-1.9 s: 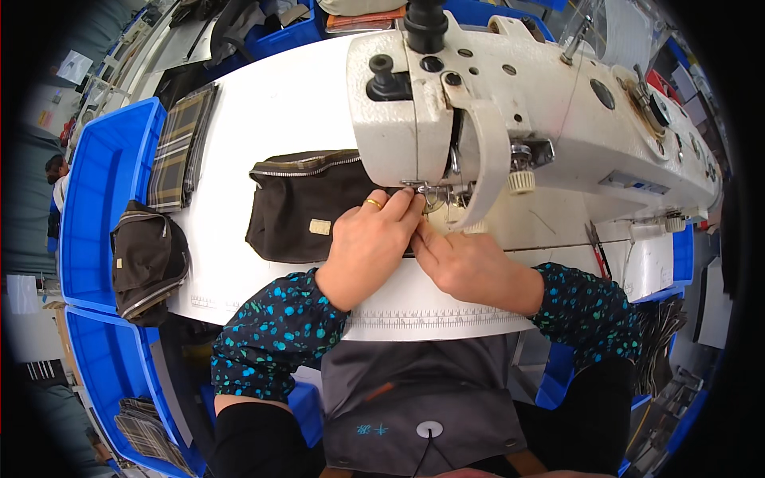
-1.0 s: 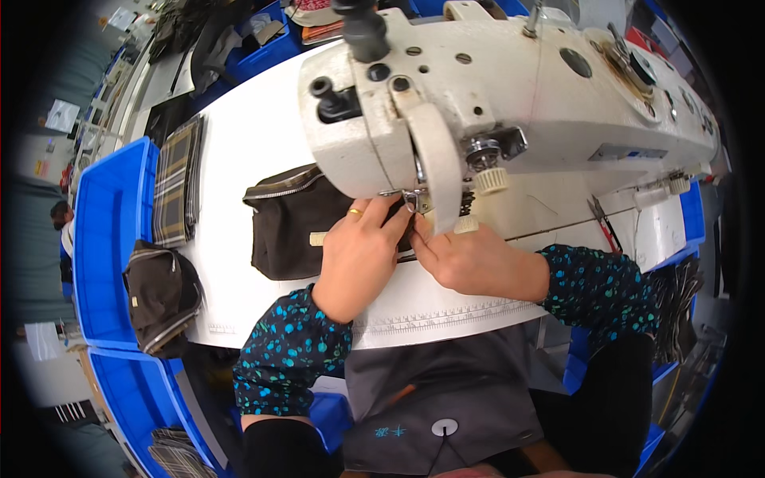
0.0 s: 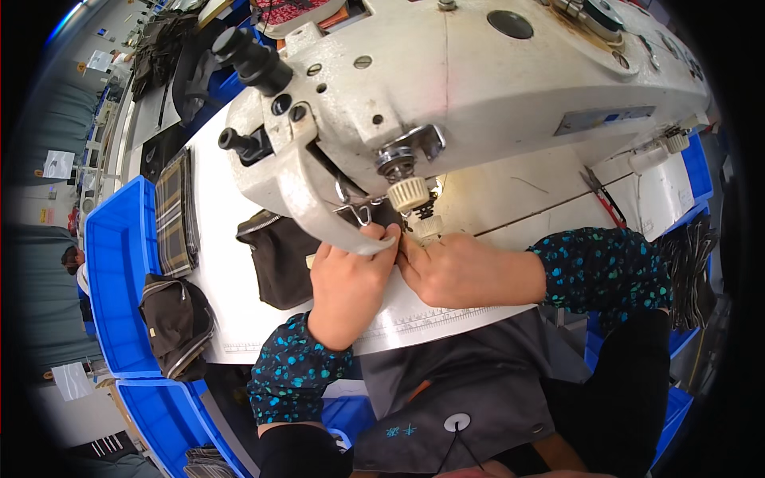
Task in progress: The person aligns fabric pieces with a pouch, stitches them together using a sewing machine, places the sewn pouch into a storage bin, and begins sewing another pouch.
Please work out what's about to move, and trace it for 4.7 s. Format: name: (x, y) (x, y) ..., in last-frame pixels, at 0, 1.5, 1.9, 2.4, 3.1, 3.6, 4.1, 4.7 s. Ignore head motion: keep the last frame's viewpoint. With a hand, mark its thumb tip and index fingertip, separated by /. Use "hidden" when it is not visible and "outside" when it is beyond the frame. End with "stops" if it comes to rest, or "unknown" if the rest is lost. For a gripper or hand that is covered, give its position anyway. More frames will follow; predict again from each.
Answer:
dark brown zippered pouch: (296, 253) (289, 248) (289, 245) (287, 242) (287, 237) (284, 238) (369, 292) (378, 318)
left hand: (382, 254)/(391, 232) (372, 232)/(380, 216) (369, 231)/(378, 215) (369, 221)/(378, 208) (369, 218)/(377, 205) (366, 226)/(375, 205) (360, 232)/(371, 202) (386, 249)/(393, 219)
right hand: (421, 272)/(420, 255) (421, 260)/(421, 250) (421, 255)/(424, 249) (419, 255)/(419, 247) (420, 256)/(416, 243) (417, 253)/(412, 241) (416, 279)/(410, 262) (430, 297)/(411, 274)

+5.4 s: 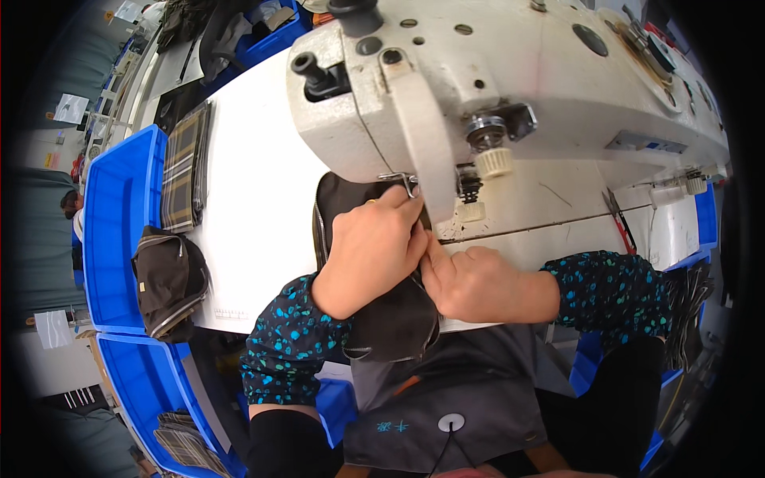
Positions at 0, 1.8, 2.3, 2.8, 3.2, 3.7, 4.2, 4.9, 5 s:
dark brown zippered pouch: (392, 305) (365, 240) (364, 241) (367, 237) (337, 205) (328, 210) (372, 210) (374, 204) (373, 204)
left hand: (416, 225)/(415, 204) (398, 296)/(413, 266) (407, 290)/(421, 263) (418, 286)/(430, 262) (413, 239)/(426, 221) (402, 232)/(412, 209) (395, 272)/(395, 250) (395, 279)/(404, 268) (397, 280)/(406, 270)
right hand: (442, 279)/(432, 249) (441, 299)/(434, 277) (441, 320)/(439, 298) (446, 324)/(442, 298) (438, 278)/(439, 257) (430, 259)/(429, 249) (421, 286)/(412, 273) (437, 279)/(443, 275) (438, 281)/(445, 276)

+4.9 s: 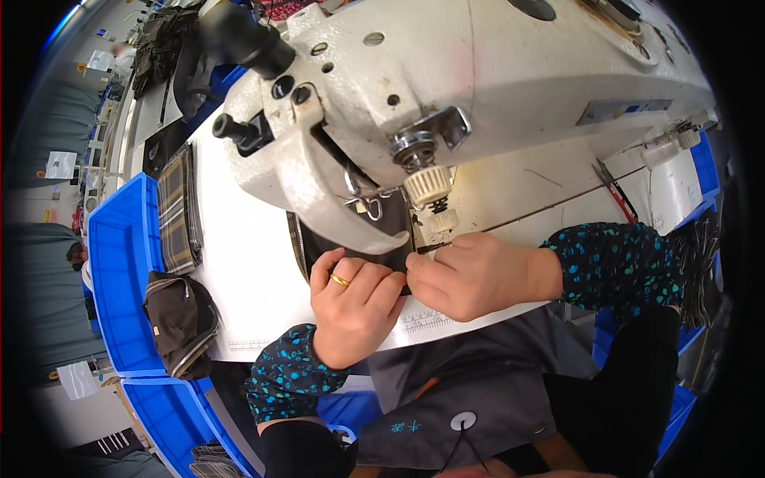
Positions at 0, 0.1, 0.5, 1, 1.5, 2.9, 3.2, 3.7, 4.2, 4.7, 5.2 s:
dark brown zippered pouch: (359, 220) (358, 220) (350, 239) (339, 224) (307, 223) (299, 212) (297, 214) (292, 220) (498, 325) (661, 307) (661, 307)
left hand: (393, 290)/(397, 279) (395, 291)/(400, 281) (395, 294)/(404, 277) (394, 276)/(406, 255) (383, 243)/(396, 227) (377, 215)/(390, 198) (365, 211)/(373, 205) (311, 224)/(317, 204) (443, 341)/(450, 331) (376, 280)/(378, 268) (390, 279)/(388, 270)
right hand: (433, 284)/(438, 280) (435, 286)/(441, 280) (437, 288)/(444, 281) (433, 272)/(441, 265) (437, 256)/(439, 248) (435, 231)/(430, 220) (434, 237)/(405, 212) (390, 242)/(408, 228) (545, 301)/(536, 291) (670, 328)/(671, 327) (614, 275)/(629, 248)

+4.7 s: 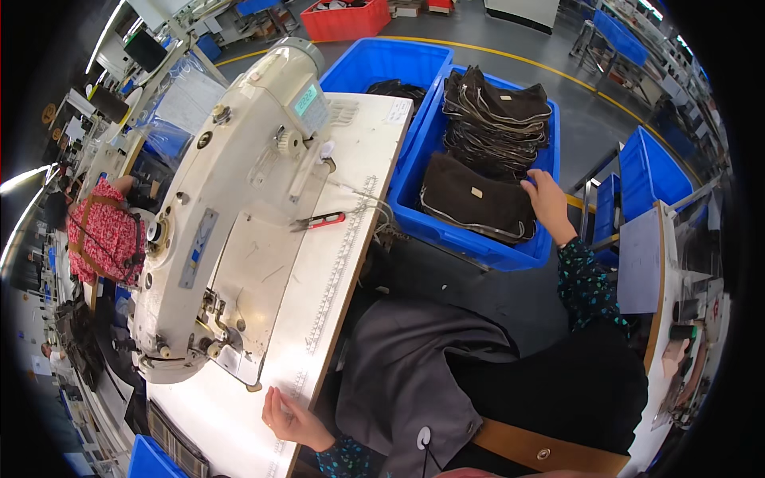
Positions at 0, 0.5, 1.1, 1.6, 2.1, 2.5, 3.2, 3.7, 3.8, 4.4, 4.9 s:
plaid fabric piece: (177, 442) (177, 442) (177, 442) (177, 442) (177, 442) (177, 442) (175, 440) (253, 419) (256, 418) (250, 407) (249, 409)
left hand: (279, 397)/(272, 390) (283, 391)/(278, 387) outside outside outside (209, 427)/(209, 424) (192, 454)/(195, 456) (241, 393)/(254, 381) (244, 393)/(251, 381) outside unknown
right hand: (520, 175)/(524, 171) (443, 220)/(425, 196) (344, 280)/(337, 276) (275, 332)/(273, 330) (272, 326)/(272, 325) (274, 330)/(275, 327) (275, 337)/(274, 334) (289, 377)/(275, 375) (296, 399)/(278, 396) (288, 388)/(272, 386) (287, 387)/(268, 384)

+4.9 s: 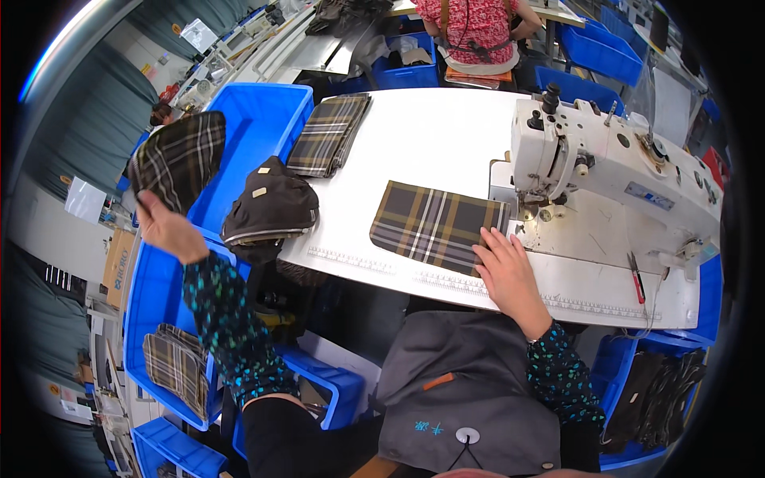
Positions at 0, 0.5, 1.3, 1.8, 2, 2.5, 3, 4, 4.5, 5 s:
dark brown zippered pouch: (179, 161) (386, 285) (469, 352) (469, 353) (468, 359) (467, 359) (442, 247) (504, 209) (497, 215) (503, 213)
left hand: (142, 191)/(145, 187) (269, 265)/(293, 241) (426, 318)/(438, 325) (455, 347)/(456, 348) (458, 359)/(458, 359) (420, 364)/(423, 360) (311, 264)/(311, 245) (489, 208)/(490, 201) (492, 226)/(490, 219) (495, 220)/(492, 215)
right hand: (478, 268)/(477, 247) (463, 331)/(463, 315) (502, 365)/(514, 355) (471, 357)/(477, 355) (467, 362)/(473, 359) (501, 363)/(506, 357) (501, 301)/(498, 290) (497, 281)/(493, 266) (506, 275)/(505, 262) (511, 268)/(513, 257)

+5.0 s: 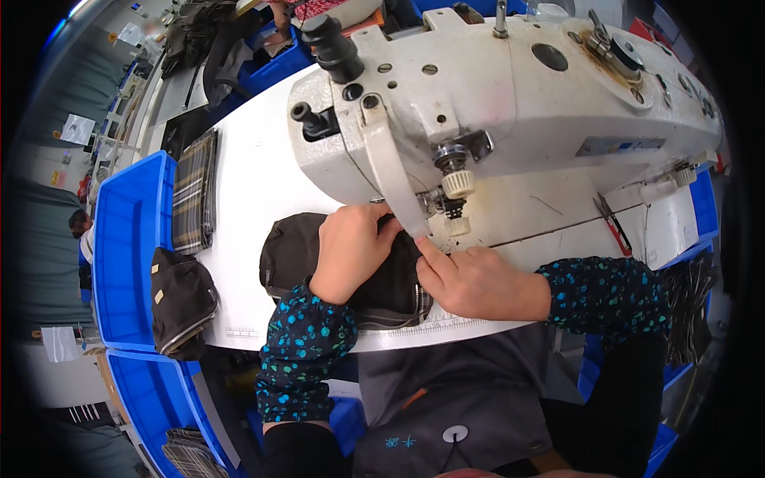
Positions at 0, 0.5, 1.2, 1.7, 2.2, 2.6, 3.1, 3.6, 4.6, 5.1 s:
dark brown zippered pouch: (356, 277) (360, 275) (350, 270) (349, 257) (334, 251) (329, 240) stops
left hand: (398, 221)/(394, 213) (397, 217)/(384, 217) (400, 213)/(385, 207) (399, 199)/(395, 192) (397, 188)/(386, 179) (420, 262)/(414, 227) (406, 246)/(407, 230) (400, 263)/(414, 241) (409, 264)/(421, 237) (412, 258)/(423, 229)
right hand: (438, 277)/(436, 263) (436, 276)/(435, 261) (436, 268)/(437, 258) (434, 244)/(437, 240) (446, 237)/(445, 234) (435, 225)/(421, 211) (434, 280)/(427, 260) (440, 288)/(432, 272) (441, 292)/(434, 272) (442, 285)/(433, 265)

